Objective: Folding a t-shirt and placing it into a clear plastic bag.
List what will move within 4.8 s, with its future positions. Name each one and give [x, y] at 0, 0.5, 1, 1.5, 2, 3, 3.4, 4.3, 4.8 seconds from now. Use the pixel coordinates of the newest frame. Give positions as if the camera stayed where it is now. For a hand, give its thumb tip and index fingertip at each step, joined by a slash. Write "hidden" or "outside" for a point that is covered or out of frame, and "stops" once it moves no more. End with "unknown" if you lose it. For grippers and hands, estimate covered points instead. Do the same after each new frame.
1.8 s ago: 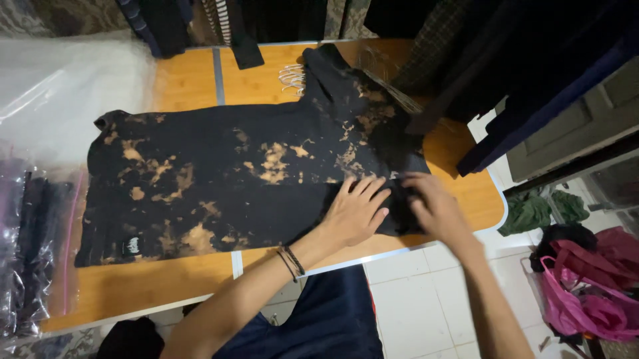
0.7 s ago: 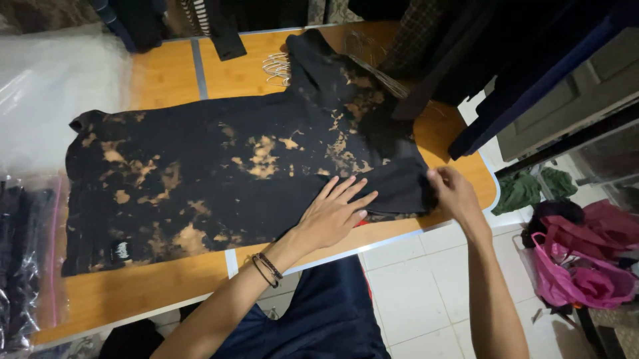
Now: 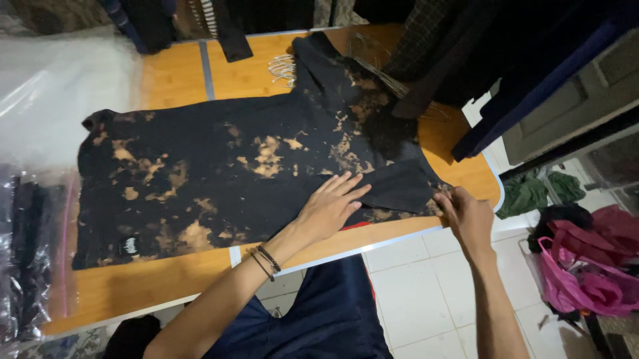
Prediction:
black bleach-dyed t-shirt: [260, 167] [256, 167] [258, 167] [257, 165] [257, 168] [261, 167] [261, 169] [250, 164] [258, 188]
left hand: [359, 204]/[367, 185] [360, 187]/[359, 170] [360, 203]/[368, 179] [362, 182]/[371, 161] [344, 171]/[350, 169] [237, 167]/[238, 150] [121, 112]/[120, 99] [98, 119]/[95, 115] [90, 194]/[97, 177]
right hand: [437, 193]/[452, 203] [410, 177]/[425, 186] [420, 140]/[419, 144] [411, 136]/[413, 134] [414, 168]/[425, 155] [383, 166]/[402, 142] [328, 69]/[335, 48] [389, 41]/[393, 40] [379, 185]/[387, 186]

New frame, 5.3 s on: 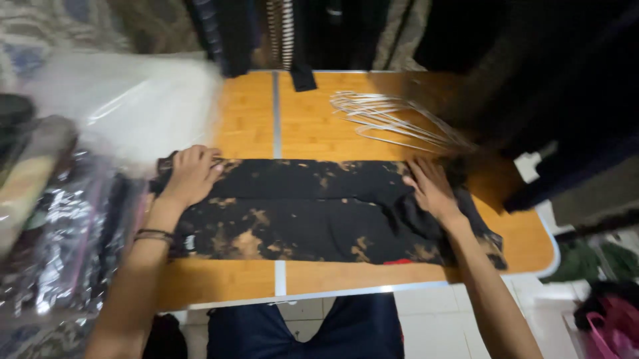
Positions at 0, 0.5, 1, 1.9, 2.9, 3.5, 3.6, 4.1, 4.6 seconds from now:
left hand: [218, 168]/[214, 151] [198, 154]/[199, 139] [193, 144]/[187, 151] [216, 174]/[206, 152] [386, 189]/[380, 163] [413, 232]/[426, 201] [411, 234]/[419, 210] [393, 231]/[409, 221] [381, 242]/[398, 240]
right hand: [407, 179]/[413, 157] [322, 171]/[318, 157] [230, 184]/[238, 153] [272, 183]/[288, 156] [425, 177]/[444, 157] [429, 231]/[439, 205] [439, 242]/[444, 221] [431, 265]/[444, 227] [454, 278]/[446, 262]

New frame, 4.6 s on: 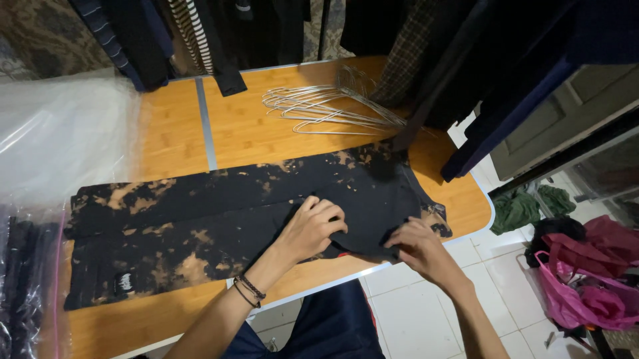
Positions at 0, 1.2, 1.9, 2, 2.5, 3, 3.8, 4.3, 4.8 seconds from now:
black bleach-dyed t-shirt: [258, 216] [260, 213] [259, 209] [271, 208] [270, 209] [287, 208] [302, 208] [298, 214] [299, 214]
left hand: [328, 234]/[343, 228] [344, 188]/[345, 167] [129, 208]/[95, 197] [112, 215]/[72, 209] [117, 215]/[73, 219] [156, 205]/[139, 192] [148, 237]/[137, 213] [204, 258]/[180, 231] [113, 227]/[126, 202]
right hand: [401, 254]/[391, 240] [353, 189]/[360, 167] [311, 208]/[322, 178] [252, 223]/[256, 189] [146, 227]/[160, 197] [164, 192]/[161, 189] [196, 193]/[189, 189] [187, 187]/[198, 151] [135, 242]/[156, 193]

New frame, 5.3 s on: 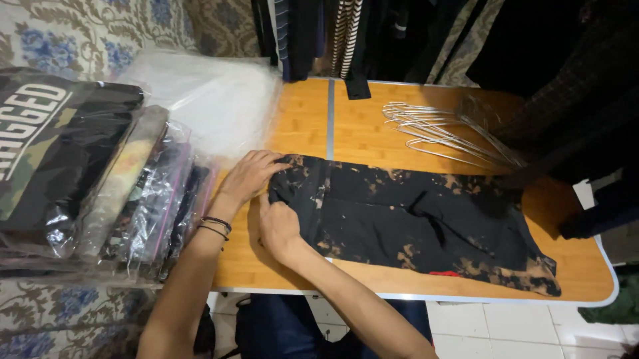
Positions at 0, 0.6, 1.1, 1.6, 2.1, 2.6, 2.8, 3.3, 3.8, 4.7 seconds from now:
black bleach-dyed t-shirt: [401, 218] [366, 226] [412, 221] [416, 224] [420, 224] [415, 227] [416, 226] [414, 223] [413, 213] [410, 223]
left hand: [268, 173]/[286, 164] [255, 143]/[257, 140] [446, 161]/[441, 156] [449, 163]/[446, 164] [377, 177]/[373, 174] [370, 180]/[365, 177] [362, 173]/[358, 171] [357, 178]/[348, 170] [341, 170]/[336, 172] [390, 193]/[386, 175]
right hand: [269, 226]/[268, 195] [266, 209]/[261, 208] [461, 230]/[465, 222] [476, 234]/[478, 232] [423, 206]/[433, 185] [430, 184]/[437, 175] [428, 184]/[435, 168] [401, 212]/[411, 198] [351, 273]/[369, 274] [412, 203]/[418, 186]

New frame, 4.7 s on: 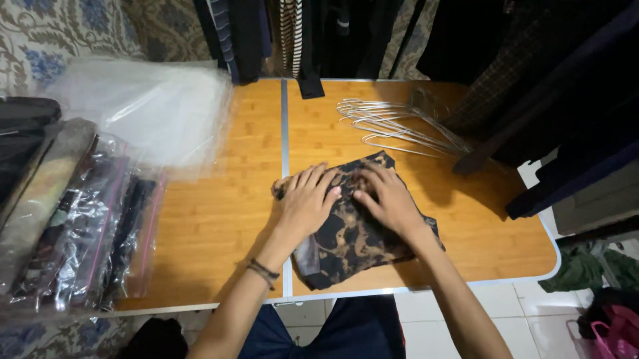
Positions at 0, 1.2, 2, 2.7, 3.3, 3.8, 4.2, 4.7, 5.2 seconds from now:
clear plastic bag: hidden hidden [135, 111] [302, 174] [303, 192] [277, 196] [232, 179] [268, 197] [252, 197]
left hand: [334, 192]/[330, 173] [330, 202]/[310, 191] [193, 153]/[187, 144] [241, 198]/[216, 181] [269, 224]/[264, 207] [278, 244]/[268, 234] [280, 243]/[268, 231] [295, 233]/[281, 203] [279, 232]/[236, 208]
right hand: [356, 200]/[361, 181] [396, 207]/[416, 190] [215, 169]/[227, 144] [374, 158]/[366, 147] [273, 219]/[285, 198] [299, 177]/[299, 173] [266, 169]/[258, 163] [374, 188]/[406, 174] [372, 181]/[392, 166]

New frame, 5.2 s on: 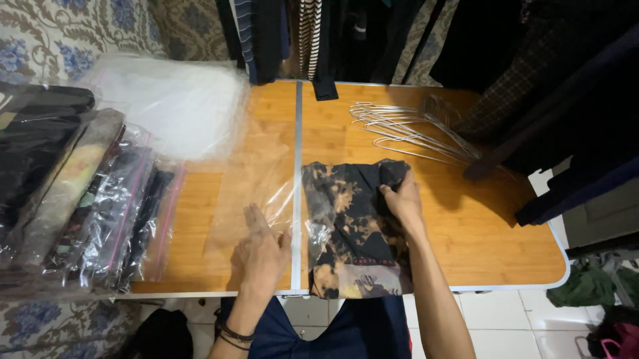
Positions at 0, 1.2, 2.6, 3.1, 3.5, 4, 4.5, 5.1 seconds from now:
black bleach-dyed t-shirt: [357, 229] [436, 243] [437, 239] [446, 239] [448, 237] [452, 212] [485, 254] [437, 272]
clear plastic bag: [268, 194] [325, 208] [334, 177] [334, 177] [334, 177] [334, 177] [325, 172] [321, 174]
left hand: [290, 230]/[251, 205] [358, 266]/[345, 237] [409, 215]/[376, 198] [406, 193]/[393, 177] [433, 192]/[425, 180] [462, 206]/[450, 187] [328, 217]/[335, 197] [324, 222]/[320, 222]
right hand: [383, 186]/[404, 173] [462, 202]/[477, 204] [475, 201]/[487, 195] [478, 207]/[491, 200] [480, 211]/[500, 203] [443, 214]/[472, 183] [536, 226]/[547, 206] [445, 216]/[437, 196]

